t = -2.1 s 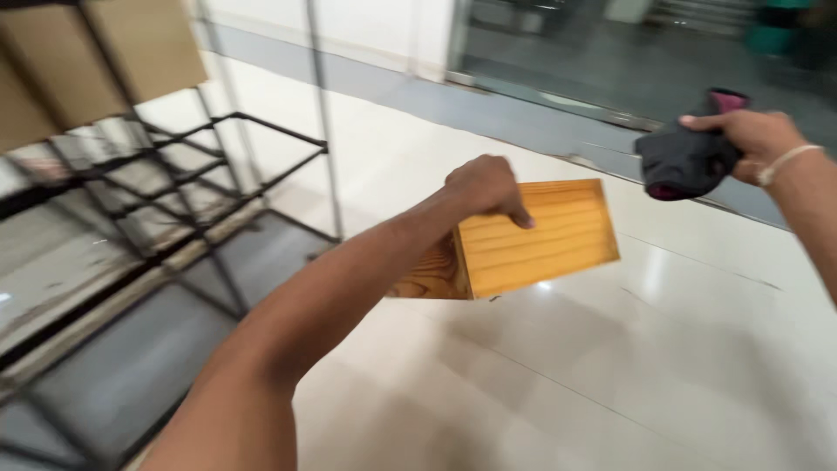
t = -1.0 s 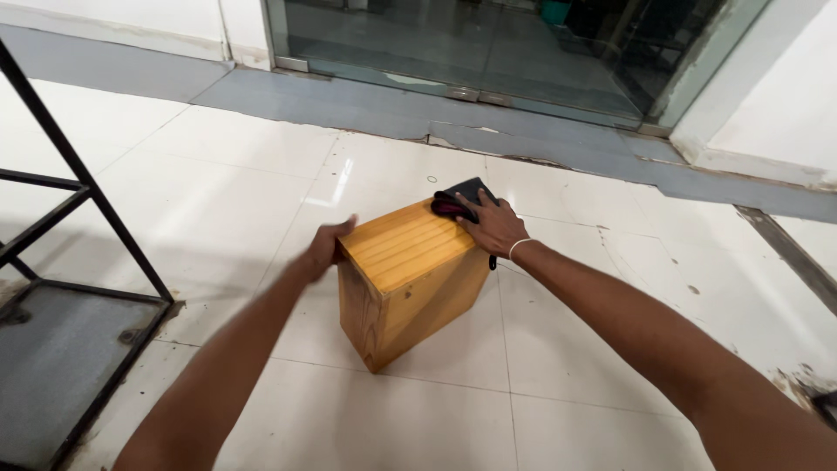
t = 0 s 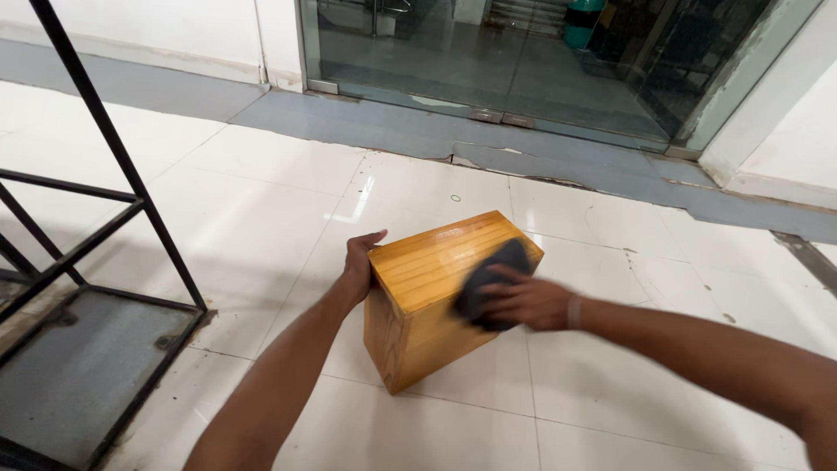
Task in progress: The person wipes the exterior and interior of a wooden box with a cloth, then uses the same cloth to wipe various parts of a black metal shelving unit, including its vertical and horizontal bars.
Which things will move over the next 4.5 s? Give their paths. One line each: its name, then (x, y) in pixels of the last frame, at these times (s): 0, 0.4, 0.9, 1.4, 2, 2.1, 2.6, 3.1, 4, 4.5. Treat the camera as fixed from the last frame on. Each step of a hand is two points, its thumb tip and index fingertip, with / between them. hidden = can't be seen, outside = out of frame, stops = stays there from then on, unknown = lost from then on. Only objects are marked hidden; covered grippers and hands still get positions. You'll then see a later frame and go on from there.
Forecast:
open wooden box: (442, 298) (438, 298) (439, 287) (445, 251) (452, 264) (446, 258) (453, 256) (417, 259) (489, 246) (472, 245)
dark grey and magenta cloth: (489, 285) (731, 332) (576, 304) (624, 313) (489, 212) (538, 225) (432, 229) (513, 218) (579, 217) (552, 214)
left hand: (378, 231)/(392, 256) (415, 244)/(410, 251) (506, 208)/(489, 213) (456, 169)/(446, 186) (428, 193)/(424, 193) (404, 174)/(394, 194) (377, 181)/(378, 187) (386, 197)/(367, 209) (541, 188)/(522, 208) (431, 184)/(430, 196)
right hand: (522, 314)/(484, 320) (725, 296)/(733, 314) (618, 292)/(584, 288) (624, 289)/(636, 308) (468, 242)/(472, 205) (523, 234)/(530, 204) (421, 268)/(405, 232) (523, 215)/(526, 213) (569, 223)/(570, 206) (536, 222)/(542, 208)

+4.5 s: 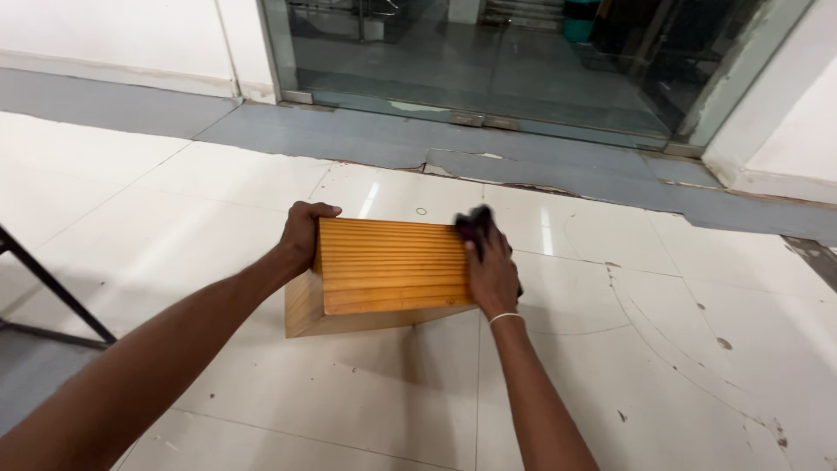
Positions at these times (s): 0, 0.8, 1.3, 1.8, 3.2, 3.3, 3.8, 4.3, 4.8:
open wooden box: (386, 275) (356, 283) (333, 284) (374, 285) (313, 290) (321, 291) (346, 300) (346, 330) (342, 341)
dark grey and magenta cloth: (479, 235) (457, 260) (453, 286) (408, 244) (421, 262) (419, 253) (451, 248) (459, 358) (424, 257)
left hand: (336, 209)/(336, 222) (286, 231)/(292, 241) (425, 238)/(405, 241) (386, 225)/(375, 220) (399, 234)/(383, 249) (393, 230)/(374, 242) (317, 252)/(314, 269) (302, 387)/(293, 387) (280, 322)/(238, 313)
right hand: (459, 246)/(471, 229) (468, 250)/(451, 267) (450, 282)/(444, 302) (379, 272)/(396, 235) (416, 257)/(402, 275) (406, 258)/(401, 262) (451, 245)/(452, 240) (458, 345)/(462, 354) (427, 260)/(434, 262)

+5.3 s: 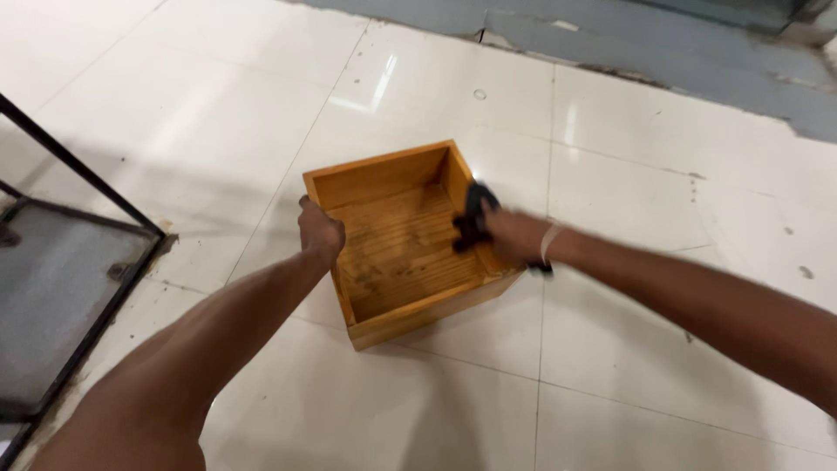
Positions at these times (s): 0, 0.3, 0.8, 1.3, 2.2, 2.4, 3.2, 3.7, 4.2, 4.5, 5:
open wooden box: (405, 242) (414, 237) (410, 260) (419, 252) (420, 250) (418, 248) (423, 255) (422, 255) (425, 262) (425, 265) (425, 257)
dark grey and magenta cloth: (479, 222) (429, 283) (455, 169) (328, 178) (346, 242) (379, 301) (440, 202) (352, 221) (432, 249) (463, 198) (410, 317)
left hand: (334, 223)/(313, 200) (343, 221)/(320, 203) (337, 204)/(304, 206) (264, 186)/(282, 208) (331, 189)/(313, 198) (336, 195)/(303, 198) (347, 209)/(315, 194) (352, 193)/(317, 196) (354, 219)/(311, 195) (344, 227)/(315, 199) (343, 221)/(318, 199)
right hand: (503, 242)/(484, 207) (411, 326)/(414, 326) (453, 148)/(460, 147) (327, 199)/(303, 183) (341, 234)/(338, 239) (379, 289)/(372, 290) (455, 195)/(446, 193) (343, 210)/(341, 213) (427, 231)/(422, 230) (469, 245)/(471, 240) (393, 322)/(391, 316)

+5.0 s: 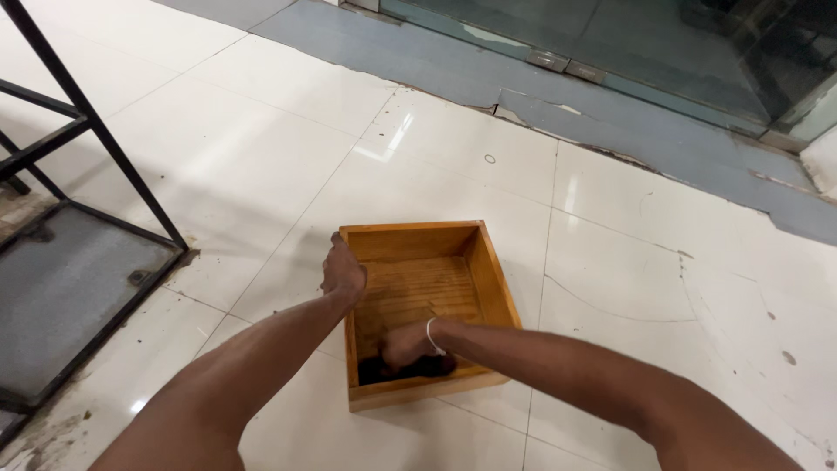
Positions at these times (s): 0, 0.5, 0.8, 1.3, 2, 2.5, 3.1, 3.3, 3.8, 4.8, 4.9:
open wooden box: (428, 311) (427, 307) (426, 302) (427, 307) (419, 312) (415, 319) (324, 285) (324, 285) (324, 285) hidden hidden
dark grey and magenta cloth: (405, 368) (396, 353) (385, 341) (388, 279) (453, 283) (383, 360) (379, 211) (232, 118) outside outside (1, 87)
left hand: (354, 264)/(335, 240) (355, 262)/(341, 238) (350, 263)/(337, 235) (351, 268)/(338, 239) (359, 266)/(348, 239) (353, 266)/(345, 240) (237, 241)/(217, 217) outside outside outside outside
right hand: (388, 371)/(387, 364) (432, 370)/(405, 365) (415, 360)/(381, 343) (378, 300)/(368, 283) (449, 312)/(454, 305) (402, 355)/(404, 350) (390, 196)/(388, 211) (220, 108)/(235, 121) outside outside (1, 106)/(1, 92)

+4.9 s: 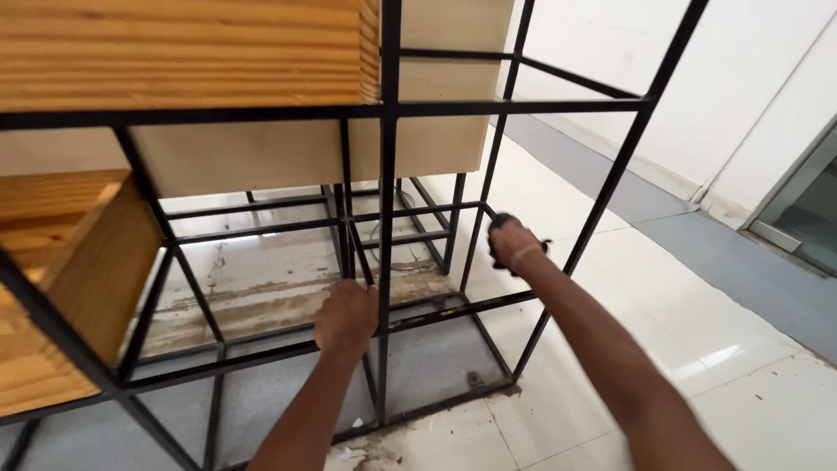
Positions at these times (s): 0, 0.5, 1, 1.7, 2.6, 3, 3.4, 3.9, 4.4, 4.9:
dark grey and magenta cloth: (504, 239) (462, 182) (374, 213) (412, 305) (366, 188) (329, 153) (466, 185) (501, 140) (504, 277) (655, 121)
left hand: (377, 290)/(352, 301) (382, 293)/(367, 308) (390, 288)/(374, 305) (358, 265)/(313, 262) (387, 301)/(357, 286) (387, 295)/(361, 295) (388, 304)/(389, 301) (381, 306)/(383, 296) (386, 297)/(369, 310) (387, 293)/(373, 308)
right hand: (497, 250)/(500, 241) (483, 193)/(482, 189) (373, 214)/(376, 215) (434, 273)/(404, 271) (384, 194)/(381, 180) (351, 170)/(349, 159) (483, 179)/(492, 183) (513, 145)/(505, 141) (524, 268)/(510, 259) (615, 157)/(621, 131)

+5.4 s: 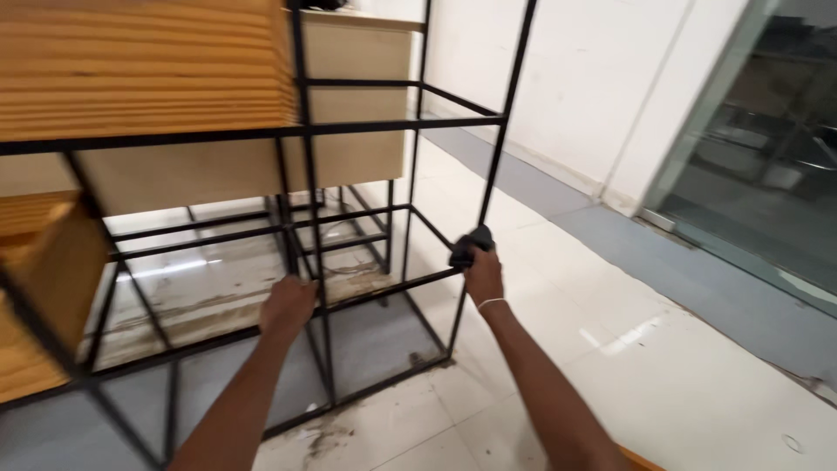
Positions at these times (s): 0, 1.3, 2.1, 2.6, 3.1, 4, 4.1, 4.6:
open wooden box: (638, 461) (638, 461) (507, 365) (506, 336) (509, 332) (405, 220) (406, 221) (407, 227)
dark grey and magenta cloth: (469, 247) (251, 349) stops
left hand: (317, 281)/(304, 294) outside/(533, 431) (517, 462)/(466, 446) (509, 406)/(468, 397) (511, 396)/(465, 389) (163, 432)/(162, 425) (177, 418)/(167, 401) (233, 347)/(217, 355)
right hand: (471, 264)/(470, 246) outside (581, 381)/(570, 417) (560, 324)/(557, 362) (564, 316)/(551, 349) (421, 195)/(428, 230) stops

